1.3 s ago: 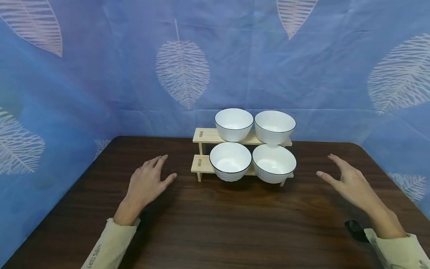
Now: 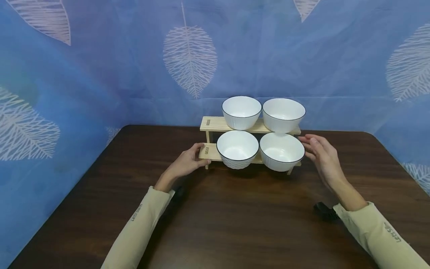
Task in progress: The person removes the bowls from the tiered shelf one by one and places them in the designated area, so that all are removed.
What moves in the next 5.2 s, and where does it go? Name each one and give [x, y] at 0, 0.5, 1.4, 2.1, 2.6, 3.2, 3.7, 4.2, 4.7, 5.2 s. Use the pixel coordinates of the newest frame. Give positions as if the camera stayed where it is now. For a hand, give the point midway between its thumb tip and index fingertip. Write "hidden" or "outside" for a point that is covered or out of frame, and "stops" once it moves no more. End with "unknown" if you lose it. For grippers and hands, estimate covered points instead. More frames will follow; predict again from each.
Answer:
white bowl with dark rim: [282, 151] [282, 151] [281, 152] [282, 154] [285, 158] [282, 171] [276, 178] [266, 187] [255, 193] [246, 196]

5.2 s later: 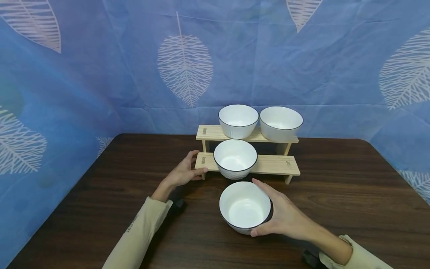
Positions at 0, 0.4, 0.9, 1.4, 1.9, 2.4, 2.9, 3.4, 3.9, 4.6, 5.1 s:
white bowl with dark rim: [245, 207] [238, 210] [226, 209] [215, 207] [203, 203] stops
right hand: [256, 203] [249, 205] [236, 204] [225, 202] [215, 201] [235, 199] [262, 189] [266, 175] [265, 167] [258, 162] [251, 161]

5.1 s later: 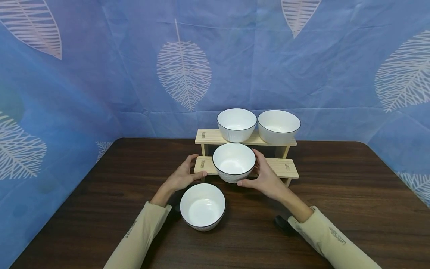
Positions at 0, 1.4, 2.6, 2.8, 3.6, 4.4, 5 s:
white bowl with dark rim: [234, 163] [239, 166] [254, 188] [254, 192] [251, 205] [248, 211] [247, 208]
right hand: [249, 164] [251, 164] [266, 186] [267, 190] [265, 201] [261, 208] [269, 195]

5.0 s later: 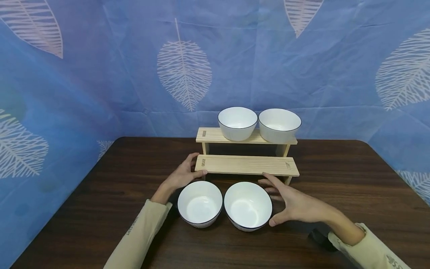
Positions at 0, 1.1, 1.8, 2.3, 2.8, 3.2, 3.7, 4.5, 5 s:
white bowl with dark rim: [280, 126] [280, 126] [280, 126] [280, 126] [280, 125] [280, 125] [281, 127] [301, 128] [305, 134]
right hand: [269, 194] [304, 138] [304, 129] [299, 126] [293, 123] [287, 123] [291, 124] [311, 126] [316, 132]

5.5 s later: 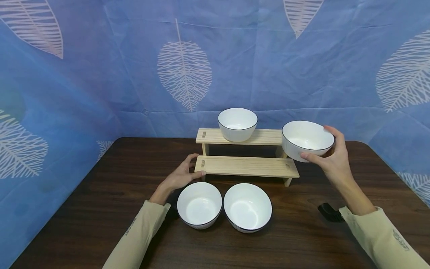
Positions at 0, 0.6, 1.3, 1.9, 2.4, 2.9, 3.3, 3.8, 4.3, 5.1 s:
white bowl with dark rim: [307, 140] [311, 153] [312, 168] [310, 177] [307, 186] [303, 196] [299, 201] [301, 206] [305, 210] [297, 211]
right hand: [319, 139] [325, 152] [326, 166] [323, 175] [319, 183] [314, 191] [311, 195] [314, 199] [318, 206] [315, 201]

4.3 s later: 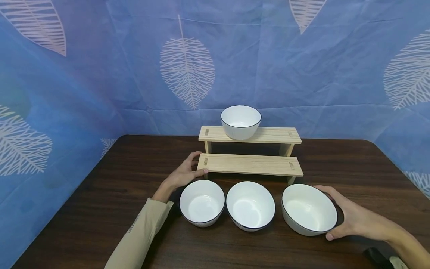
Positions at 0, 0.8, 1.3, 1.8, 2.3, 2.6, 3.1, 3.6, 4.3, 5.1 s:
right hand: [322, 206] [319, 201] [309, 177] [303, 151] [298, 137] [292, 131] [279, 125] [266, 123] [250, 124] [252, 121]

